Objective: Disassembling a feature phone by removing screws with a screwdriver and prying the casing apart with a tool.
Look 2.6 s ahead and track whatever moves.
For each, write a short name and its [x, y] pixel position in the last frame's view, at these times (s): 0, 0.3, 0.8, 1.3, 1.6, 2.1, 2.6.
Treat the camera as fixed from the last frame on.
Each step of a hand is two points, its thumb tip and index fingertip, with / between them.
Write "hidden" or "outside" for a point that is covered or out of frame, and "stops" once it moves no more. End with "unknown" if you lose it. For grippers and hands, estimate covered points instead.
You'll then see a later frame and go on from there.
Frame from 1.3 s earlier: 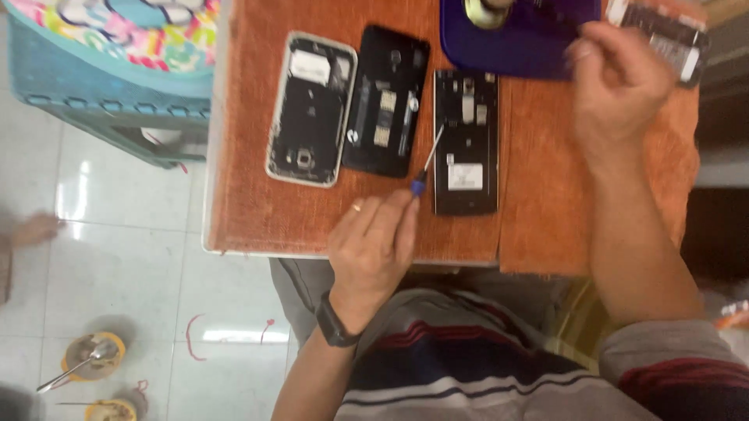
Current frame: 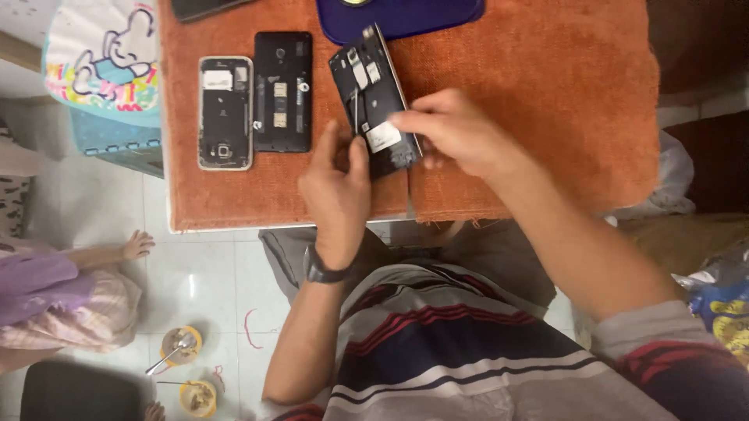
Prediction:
black backless phone with white label: [374, 103] [367, 89] [355, 71] [363, 67] [364, 67] [367, 83] [357, 51]
blue-handled screwdriver: [356, 131] [330, 136] [356, 157] stops
left hand: [358, 142]/[338, 120] [336, 143]/[316, 118] [335, 125]/[339, 110] [339, 121]/[334, 99] [337, 122]/[337, 98] [343, 127]/[344, 100] [340, 125]/[348, 100]
right hand: [397, 122]/[396, 128] [396, 100]/[382, 88] [393, 58]/[354, 75] [401, 50]/[356, 67] [403, 50]/[358, 74] stops

